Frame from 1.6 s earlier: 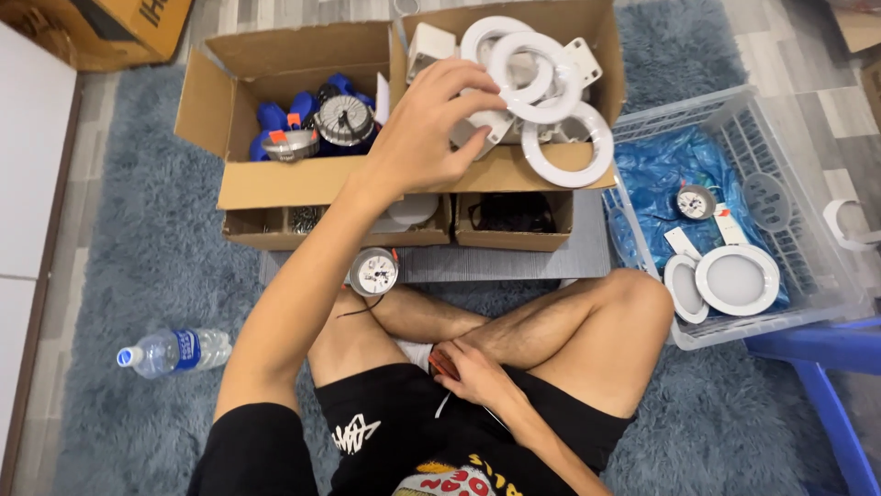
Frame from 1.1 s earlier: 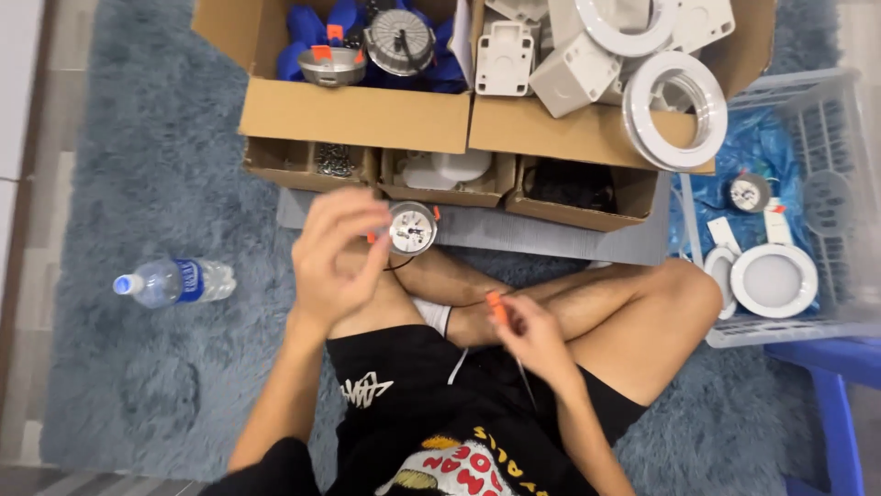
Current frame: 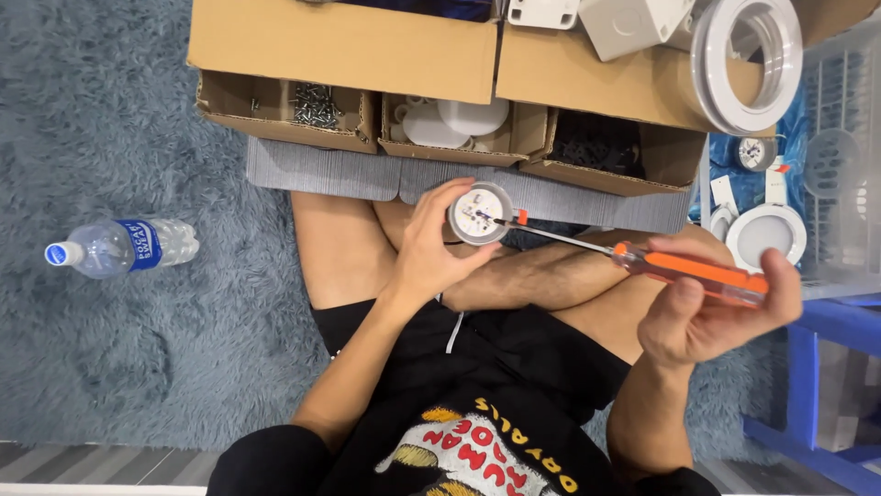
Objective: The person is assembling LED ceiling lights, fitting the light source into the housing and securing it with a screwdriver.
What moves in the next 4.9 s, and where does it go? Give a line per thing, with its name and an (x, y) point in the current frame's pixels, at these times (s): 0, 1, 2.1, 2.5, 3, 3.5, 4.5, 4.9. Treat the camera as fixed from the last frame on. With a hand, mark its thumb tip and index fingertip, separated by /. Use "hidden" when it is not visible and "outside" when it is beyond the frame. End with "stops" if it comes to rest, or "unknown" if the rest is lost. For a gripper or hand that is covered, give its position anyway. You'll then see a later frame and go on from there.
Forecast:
orange-handled screwdriver: (633, 256) (599, 235) (569, 222) (565, 226) (559, 230) (548, 242) (562, 220) (548, 220)
right hand: (691, 275)/(758, 259) (625, 255)/(684, 235) (567, 235)/(661, 198) (561, 235)/(631, 200) (574, 248)/(610, 212) (534, 259)/(579, 216) (550, 239)/(613, 180) (526, 238)/(582, 189)

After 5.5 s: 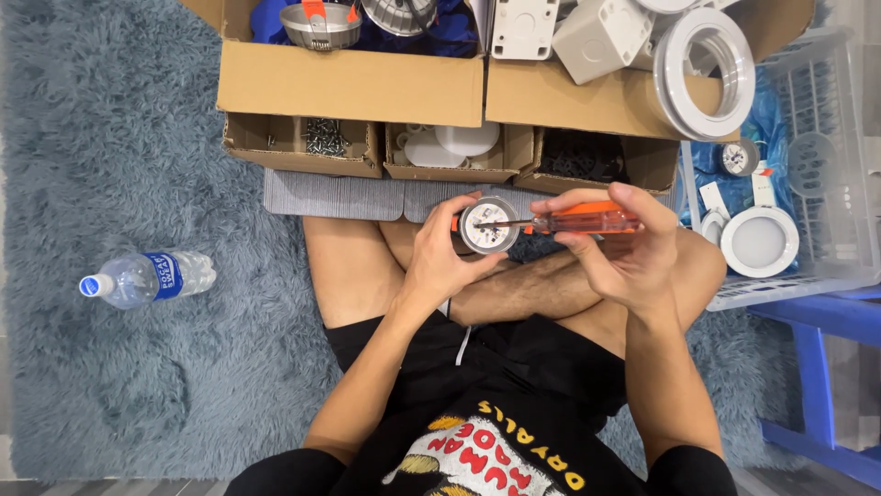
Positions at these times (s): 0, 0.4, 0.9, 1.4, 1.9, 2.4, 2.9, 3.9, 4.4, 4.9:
round LED housing with orange clips and black wire: (489, 226) (488, 226) (488, 255) (514, 299) (519, 277) (518, 288) (521, 298) outside (347, 50) (347, 50)
orange-handled screwdriver: (557, 222) (585, 213) (659, 300) (581, 308) (612, 306) (595, 311) (576, 318) (516, 357) (540, 353) (540, 353)
left hand: (503, 255)/(472, 204) (503, 258)/(472, 205) (495, 276)/(476, 223) (495, 296)/(502, 273) (488, 292)/(473, 273) (492, 304)/(470, 278) (507, 314)/(507, 282) (343, 3)/outside (349, 120)/(338, 91) (414, 190)/(413, 173)
right hand: (552, 235)/(614, 179) (582, 225)/(664, 174) (682, 269)/(686, 257) (534, 319)/(558, 280) (566, 298)/(600, 291) (550, 309)/(596, 293) (547, 320)/(558, 282) (512, 362)/(515, 353) (733, 271)/(727, 269) (725, 222)/(798, 218)

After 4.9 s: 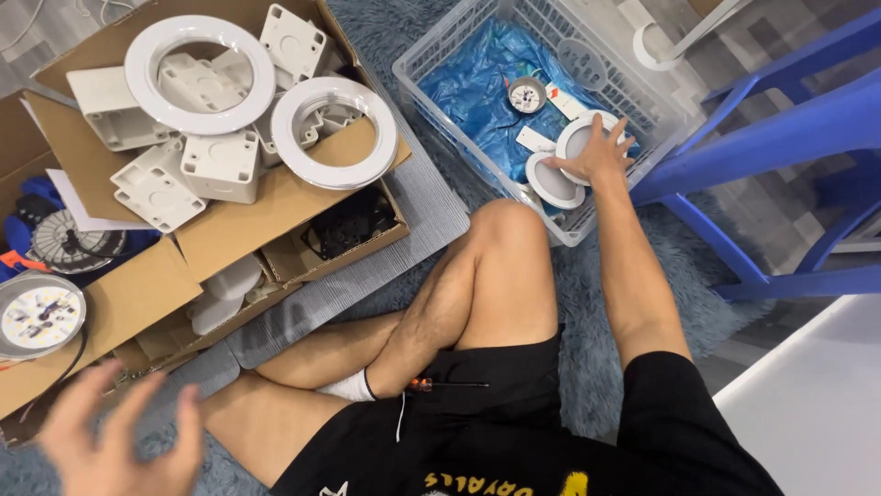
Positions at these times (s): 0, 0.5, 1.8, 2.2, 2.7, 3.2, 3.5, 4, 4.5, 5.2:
white round diffuser cover: (589, 146) (612, 147) (348, 366) (342, 374) (343, 388) (329, 407) (312, 410) (329, 395) (336, 392) hidden
grey LED housing with white connector: hidden (590, 163) (333, 378) (329, 384) (324, 400) (341, 400) (320, 405) (338, 390) (346, 387) hidden
left hand: (180, 378)/(157, 374) (375, 403)/(365, 385) (323, 407)/(325, 351) (314, 415)/(322, 352) (304, 414)/(298, 373) (288, 417)/(321, 364) (309, 478)/(288, 367) (336, 456)/(306, 366) (341, 429)/(305, 365) (354, 287)/(356, 279)
right hand: (544, 160)/(600, 114) (590, 168)/(629, 105) (354, 405)/(339, 322) (345, 416)/(340, 328) (317, 412)/(310, 351) (353, 355)/(331, 332) (320, 448)/(316, 357) (342, 410)/(334, 359) (341, 392)/(328, 355) (354, 282)/(357, 285)

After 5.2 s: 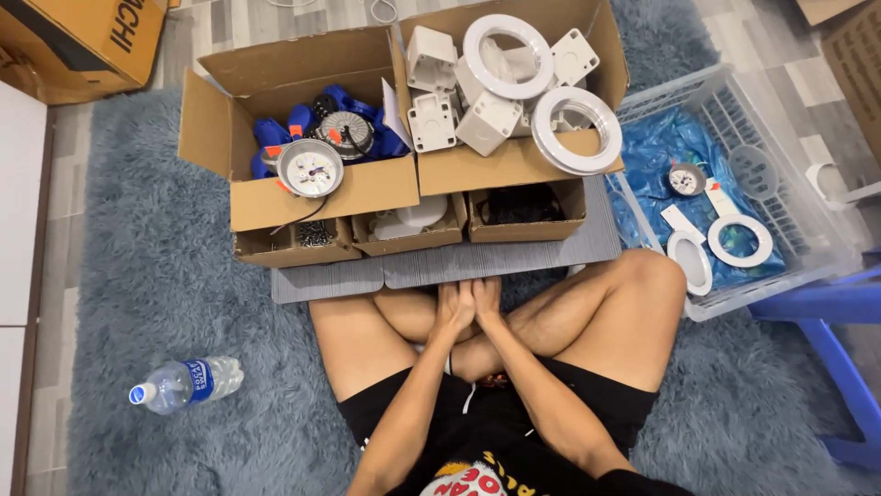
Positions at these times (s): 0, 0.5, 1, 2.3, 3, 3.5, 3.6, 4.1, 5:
orange-handled screwdriver: (496, 379) (496, 379) (496, 379) (496, 379) (496, 379) (496, 379) (496, 379) (519, 376) (582, 368)
white round diffuser cover: hidden hidden (437, 287) (376, 308) (373, 300) stops
grey LED housing with white connector: hidden hidden hidden (558, 336) (490, 368) (466, 384) (468, 376) (443, 360) (435, 353)
left hand: (471, 270)/(470, 267) (447, 237)/(453, 239) (414, 236)/(433, 239) (327, 309)/(367, 292) (330, 321)/(380, 308) (427, 353)/(469, 352) (433, 352)/(470, 347) (402, 350)/(433, 329) (395, 344)/(435, 326)
right hand: (472, 266)/(469, 272) (502, 244)/(492, 247) (504, 234)/(490, 235) (583, 298)/(553, 296) (505, 321)/(486, 327) (484, 348)/(456, 342) (508, 330)/(479, 331) (481, 393)/(485, 383) (616, 371)/(678, 347)

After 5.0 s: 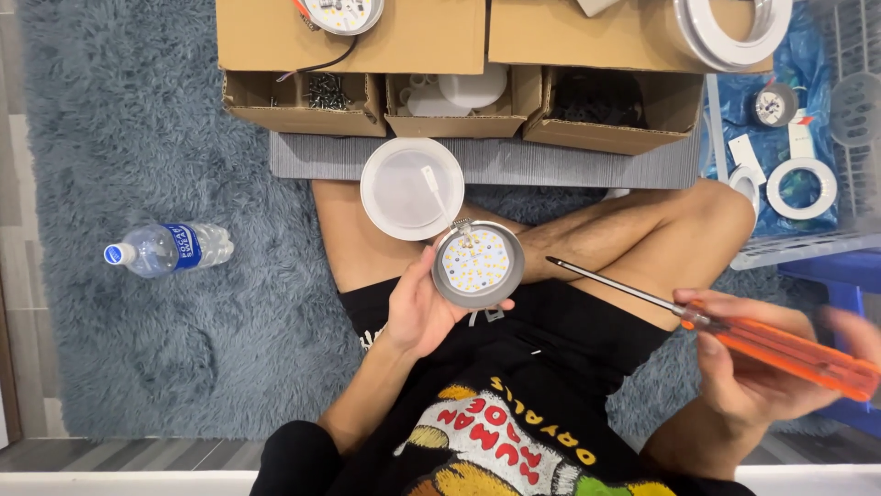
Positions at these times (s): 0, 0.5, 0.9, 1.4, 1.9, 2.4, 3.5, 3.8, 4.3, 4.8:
orange-handled screwdriver: (716, 327) (704, 318) (681, 306) (666, 314) (664, 313) (665, 314) (636, 333) (633, 322) (612, 319) (614, 333)
left hand: (434, 246)/(480, 232) (435, 249)/(474, 227) (437, 254)/(473, 223) (439, 254)/(477, 222) (440, 258)/(481, 228) (426, 250)/(466, 221) (425, 255)/(455, 215) (425, 252)/(461, 212) (428, 251)/(460, 216) (432, 263)/(455, 222)
right hand: (706, 322)/(823, 316) (707, 320)/outside (696, 310)/(848, 355) (673, 328)/(825, 386) (671, 328)/(826, 361) (685, 329)/(839, 373) (635, 367)/(779, 402) (645, 346)/(781, 360) (640, 352)/(752, 355) (635, 377)/(752, 390)

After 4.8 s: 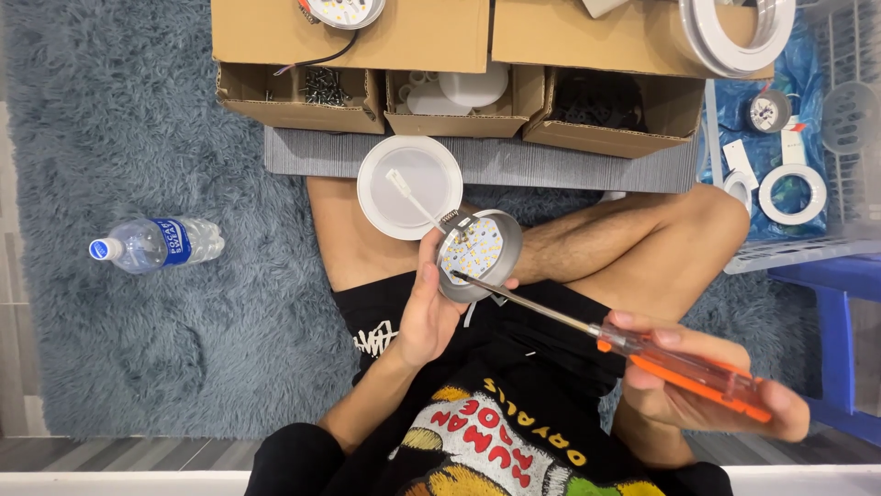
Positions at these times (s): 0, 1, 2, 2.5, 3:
orange-handled screwdriver: (619, 342) (644, 327) (653, 340) (649, 324) (577, 313)
grey LED housing with white connector: (478, 255) (480, 257) (489, 273) (470, 279) (435, 277)
left hand: (431, 265)/(454, 223) (433, 269)/(458, 222) (451, 290)/(476, 240) (434, 293)/(458, 245) (380, 281)/(452, 249)
right hand: (635, 384)/(753, 399) (684, 349)/(798, 369) (657, 381)/(802, 394) (673, 355)/(809, 344) (588, 304)/(648, 223)

